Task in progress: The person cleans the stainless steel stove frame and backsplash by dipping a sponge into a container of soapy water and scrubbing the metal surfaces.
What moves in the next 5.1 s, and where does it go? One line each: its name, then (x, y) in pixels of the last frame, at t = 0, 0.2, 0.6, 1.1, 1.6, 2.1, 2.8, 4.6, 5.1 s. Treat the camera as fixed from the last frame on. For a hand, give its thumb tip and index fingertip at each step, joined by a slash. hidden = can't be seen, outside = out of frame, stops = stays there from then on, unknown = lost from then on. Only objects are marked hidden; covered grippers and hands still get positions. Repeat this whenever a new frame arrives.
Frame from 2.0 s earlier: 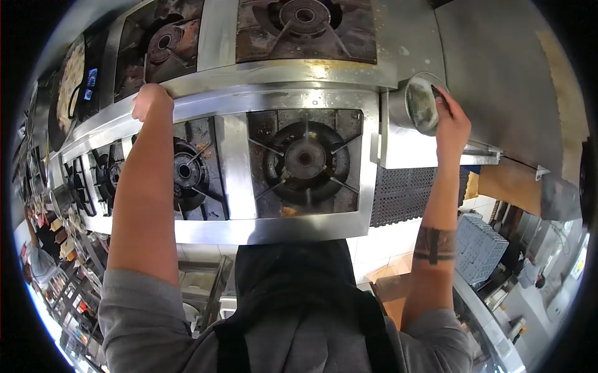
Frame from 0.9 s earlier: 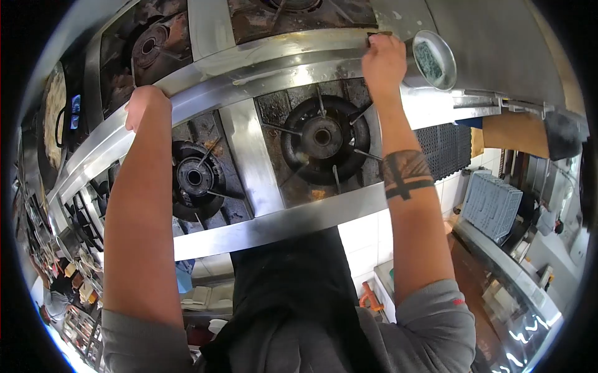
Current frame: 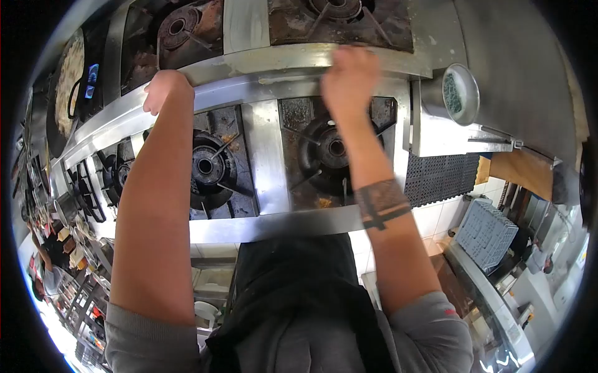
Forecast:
dark scouring sponge: (349, 49) (315, 47) (370, 52) (398, 54) (370, 51) (303, 47) (390, 56) (412, 58) (406, 56)
right hand: (333, 60)/(329, 55) (311, 61)/(304, 55) (356, 67)/(353, 57) (391, 62)/(388, 55) (353, 65)/(356, 55) (302, 65)/(296, 55) (370, 66)/(370, 56) (394, 62)/(393, 56) (385, 65)/(384, 60)

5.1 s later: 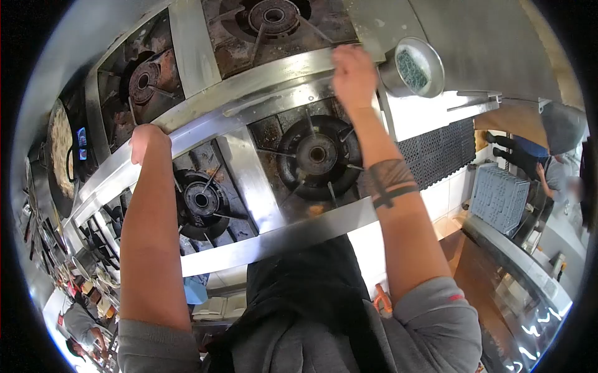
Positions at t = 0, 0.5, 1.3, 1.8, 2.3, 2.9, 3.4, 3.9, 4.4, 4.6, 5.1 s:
dark scouring sponge: (349, 48) (327, 53) (323, 54) (355, 121) (418, 74) (428, 48) (358, 7) outside outside outside outside
left hand: (137, 142)/(145, 151) (134, 145)/(144, 152) (139, 137)/(143, 149) (137, 137)/(145, 148) (151, 133)/(160, 142) (150, 130)/(158, 144) stops
right hand: (332, 64)/(329, 60) (315, 68)/(311, 60) (305, 73)/(303, 63) (366, 111)/(358, 111) (424, 76)/(419, 64) (422, 40)/(416, 39) (350, 10)/(358, 0) outside outside outside outside

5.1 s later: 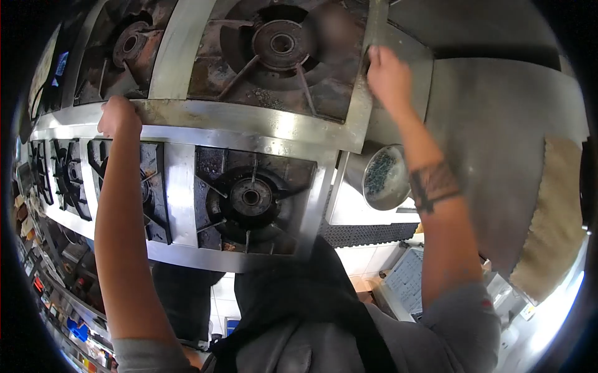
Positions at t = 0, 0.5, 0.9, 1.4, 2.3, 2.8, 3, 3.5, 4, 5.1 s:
dark scouring sponge: (370, 56) (362, 77) (360, 82) (355, 101) (376, 107) (363, 103) (363, 104) (366, 117) (360, 102) (369, 54)
right hand: (372, 50)/(376, 57) (365, 74)/(367, 75) (364, 81)/(362, 78) (361, 98)/(361, 95) (379, 99)/(383, 98) (367, 113)/(367, 102) (362, 106)/(366, 98) (361, 115)/(369, 110) (354, 97)/(362, 102) (364, 52)/(373, 55)

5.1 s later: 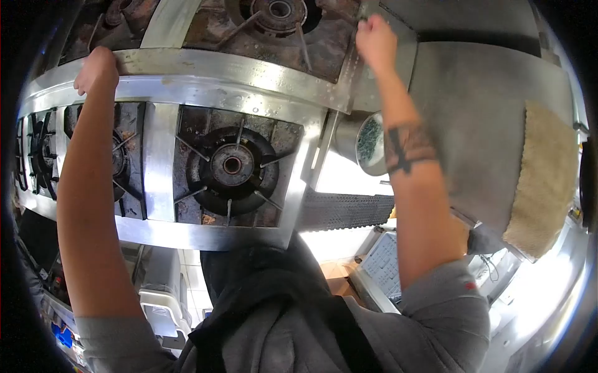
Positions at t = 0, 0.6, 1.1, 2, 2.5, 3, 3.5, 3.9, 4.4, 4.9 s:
dark scouring sponge: (363, 25) (364, 53) (372, 2) outside outside (364, 42) (359, 53) (364, 42) (356, 58) (334, 96)
left hand: (91, 60)/(86, 88) (87, 61)/(89, 84) (91, 60)/(83, 87) (90, 60)/(82, 88) (91, 61)/(84, 86) (88, 62)/(83, 87) (85, 62)/(83, 78) (88, 62)/(81, 86) (96, 61)/(87, 75) (93, 59)/(84, 79)
right hand: (359, 22)/(367, 27) (363, 46)/(368, 46) (370, 0)/(374, 2) outside outside (367, 35)/(370, 33) (359, 52)/(360, 46) (369, 30)/(371, 29) (360, 50)/(363, 45) (336, 99)/(341, 97)

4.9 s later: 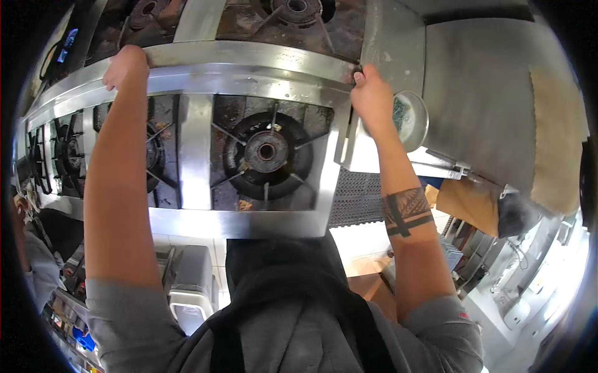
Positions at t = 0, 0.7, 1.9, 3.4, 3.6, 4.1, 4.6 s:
dark scouring sponge: (358, 75) (352, 74) (287, 62) (301, 61) (325, 71) (316, 68) (281, 54)
right hand: (360, 77)/(364, 75) (345, 90)/(345, 76) (300, 79)/(293, 59) (309, 72)/(305, 57) (308, 78)/(313, 65) (306, 76)/(312, 65) (279, 69)/(283, 57)

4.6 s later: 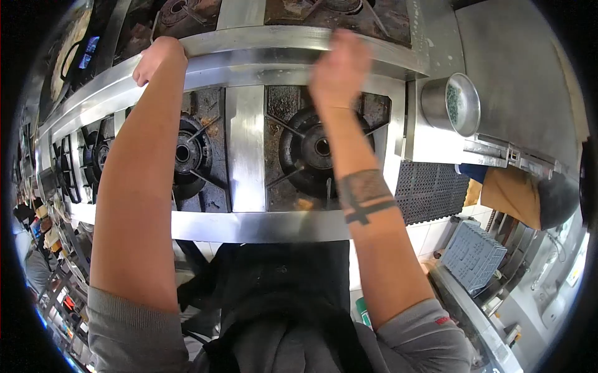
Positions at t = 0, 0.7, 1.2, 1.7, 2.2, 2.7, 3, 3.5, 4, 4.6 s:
dark scouring sponge: (338, 36) (453, 98) (349, 2) outside (239, 14) (237, 20) outside outside outside outside
right hand: (338, 52)/(341, 39) (450, 96)/(450, 91) (361, 17)/outside (237, 22)/outside (244, 29)/(240, 4) (243, 30)/(240, 8) outside outside outside outside

